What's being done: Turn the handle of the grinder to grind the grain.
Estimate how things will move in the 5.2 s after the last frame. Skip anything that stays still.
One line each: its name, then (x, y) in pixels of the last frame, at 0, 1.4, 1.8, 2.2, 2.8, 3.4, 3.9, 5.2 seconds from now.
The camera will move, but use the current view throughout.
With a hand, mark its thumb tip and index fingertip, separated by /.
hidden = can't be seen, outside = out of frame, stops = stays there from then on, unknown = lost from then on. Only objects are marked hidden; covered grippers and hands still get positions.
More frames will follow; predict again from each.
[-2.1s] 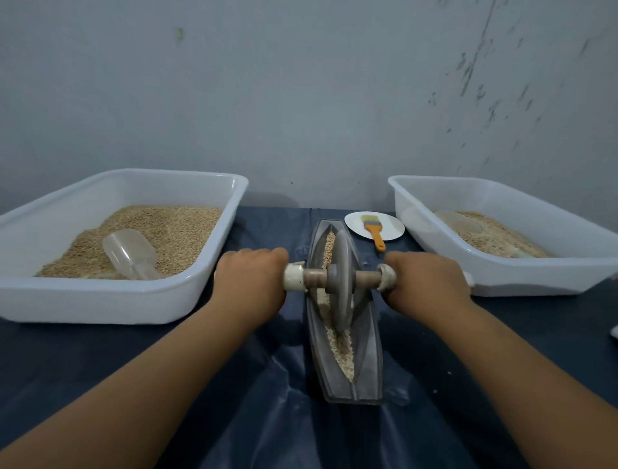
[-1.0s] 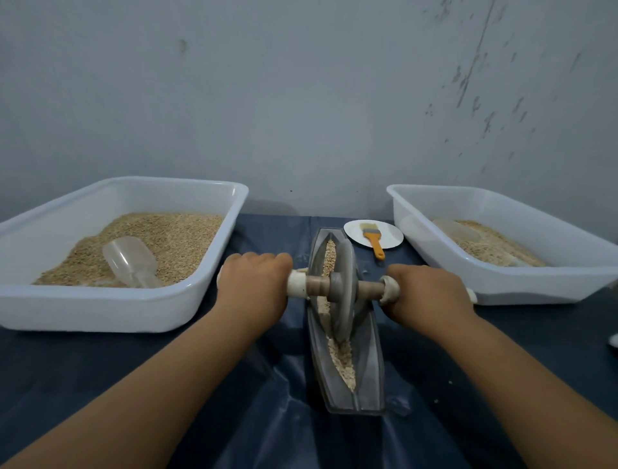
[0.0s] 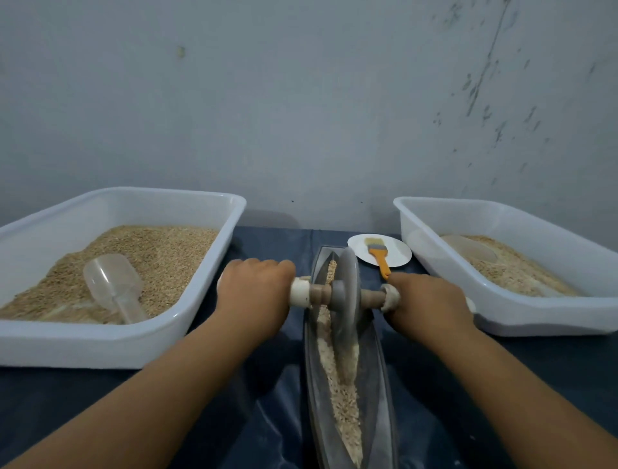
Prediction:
metal grinding wheel with wooden axle handles: (345, 296) (339, 274) (345, 273) (347, 271) (339, 290) (343, 270) (347, 276) (348, 272)
left hand: (281, 289)/(281, 282) (287, 278)/(287, 266) (294, 275)/(292, 261) (295, 274)/(296, 259) (277, 295)/(279, 286) (293, 276)/(293, 263) (295, 283)/(294, 267) (298, 276)/(296, 261)
right hand: (386, 298)/(397, 301) (380, 284)/(385, 279) (379, 288)/(386, 285) (379, 290)/(386, 286) (383, 297)/(389, 294) (377, 292)/(384, 287) (384, 300)/(388, 295) (377, 295)/(382, 291)

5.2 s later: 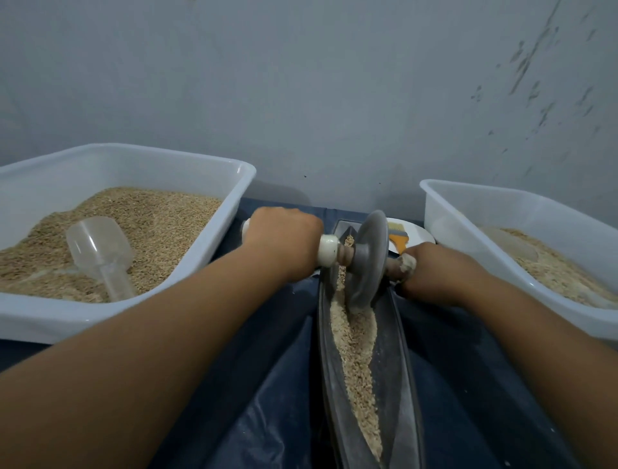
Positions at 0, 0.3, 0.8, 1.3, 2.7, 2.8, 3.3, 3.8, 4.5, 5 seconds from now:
metal grinding wheel with wooden axle handles: (368, 259) (365, 265) (367, 257) (362, 263) (358, 254) (353, 251) (356, 254) (372, 266) (370, 256) (371, 260)
left hand: (310, 258)/(309, 242) (302, 266)/(304, 251) (312, 255)/(311, 240) (303, 268)/(303, 250) (302, 264)/(302, 252) (302, 264)/(303, 251) (307, 263)/(304, 249) (310, 260)/(313, 245) (319, 250)/(321, 236) (318, 254)/(320, 237)
right hand: (397, 288)/(404, 283) (400, 291)/(407, 286) (397, 285)/(406, 279) (402, 291)/(408, 288) (394, 277)/(404, 268) (393, 270)/(399, 255) (394, 281)/(398, 271) (401, 304)/(401, 293) (398, 293)/(398, 283) (397, 288)/(394, 281)

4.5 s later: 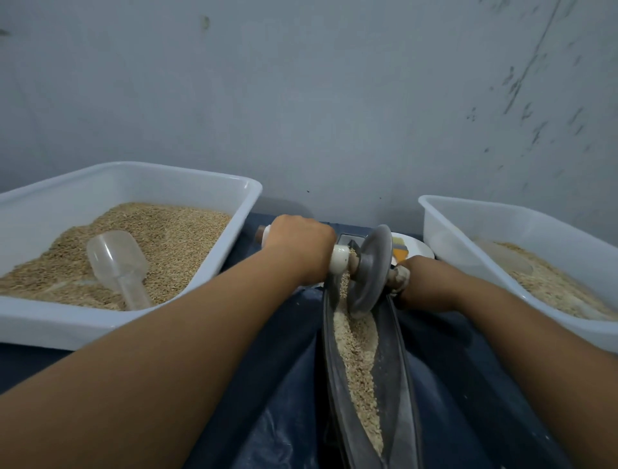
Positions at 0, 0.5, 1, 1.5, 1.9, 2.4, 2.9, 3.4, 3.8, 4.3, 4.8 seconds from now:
metal grinding wheel with wooden axle handles: (371, 269) (372, 273) (358, 268) (368, 332) (367, 322) (371, 337) (365, 326) (367, 329) (367, 306) (370, 352) (354, 274)
left hand: (323, 264)/(324, 250) (322, 266)/(323, 251) (309, 275)/(311, 263) (291, 333)/(300, 323) (295, 314)/(303, 307) (299, 324)/(302, 317) (299, 320)/(298, 317) (299, 325)/(299, 319) (305, 297)/(309, 289) (281, 343)/(270, 333) (289, 269)/(290, 263)
right hand: (398, 304)/(398, 295) (397, 300)/(395, 293) (390, 280)/(395, 269) (422, 354)/(426, 345) (416, 347)/(416, 339) (422, 368)/(427, 356) (415, 344)/(423, 334) (419, 336)/(425, 334) (409, 315)/(408, 310) (442, 365)/(456, 357) (415, 275)/(415, 269)

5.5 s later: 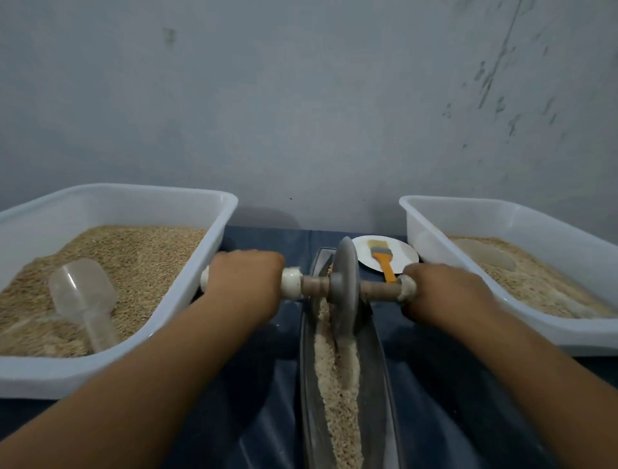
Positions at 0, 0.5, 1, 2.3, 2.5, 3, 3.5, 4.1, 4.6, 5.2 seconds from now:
metal grinding wheel with wooden axle handles: (345, 288) (358, 369) (347, 283) (359, 341) (368, 370) (353, 342) (348, 347) (349, 368) (347, 369) (345, 346)
left hand: (270, 283)/(275, 272) (244, 383)/(252, 359) (285, 286)/(284, 270) (287, 324)/(291, 315) (292, 343)/(296, 335) (282, 335)/(285, 328) (278, 352)/(281, 343) (259, 403)/(264, 379) (247, 407)/(253, 385) (267, 354)/(266, 346)
right hand: (404, 298)/(408, 296) (435, 383)/(445, 370) (405, 295)/(407, 295) (412, 360)/(426, 361) (422, 392)/(441, 392) (395, 349)/(408, 351) (397, 354)/(403, 349) (406, 381)/(414, 368) (409, 372)/(419, 360) (401, 351)/(411, 347)

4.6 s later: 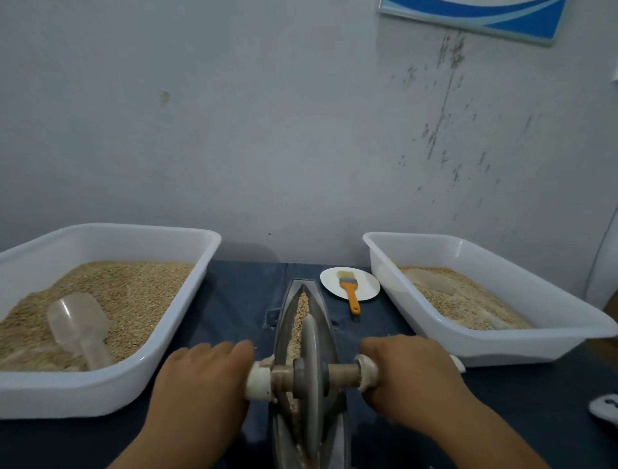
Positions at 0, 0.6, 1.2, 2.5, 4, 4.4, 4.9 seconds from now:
metal grinding wheel with wooden axle handles: (310, 378) (310, 360) (309, 349) (310, 377) (315, 350) (313, 341) (309, 363)
left hand: (226, 415)/(233, 392) (244, 370)/(243, 362) (256, 341)/(253, 339) (232, 398)/(232, 387) (257, 345)/(257, 338) (256, 337)/(255, 332) (241, 385)/(241, 371)
right hand: (360, 378)/(368, 368) (356, 363)/(362, 358) (354, 351)/(363, 349) (364, 390)/(376, 378) (358, 350)/(365, 349) (351, 343)/(358, 341) (353, 353)/(360, 351)

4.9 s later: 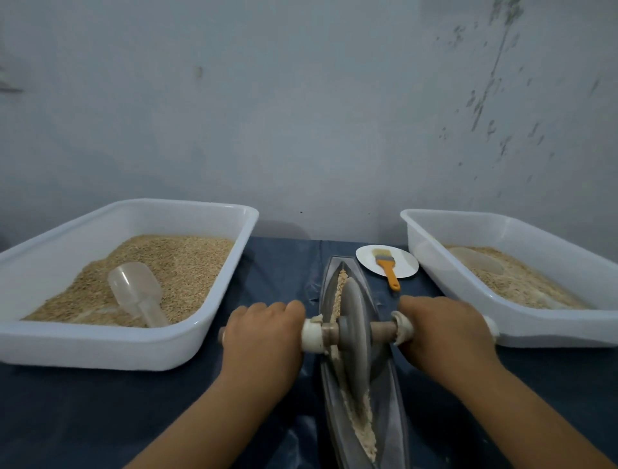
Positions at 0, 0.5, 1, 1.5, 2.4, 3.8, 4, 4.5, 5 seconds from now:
metal grinding wheel with wooden axle handles: (354, 333) (365, 338) (359, 337) (360, 341) (352, 318) (350, 317) (349, 314) stops
left hand: (287, 351)/(289, 337) (285, 354)/(293, 338) (287, 353)/(293, 339) (294, 363)/(295, 343) (299, 315)/(299, 312) (296, 324)/(296, 320) (298, 312)/(297, 309) (302, 307)/(300, 305) (303, 305)/(303, 305)
right hand: (398, 326)/(407, 324) (407, 338)/(415, 338) (397, 353)/(412, 340) (408, 342)/(416, 339) (398, 318)/(405, 316) (393, 314)/(399, 311) (391, 308)/(396, 306) stops

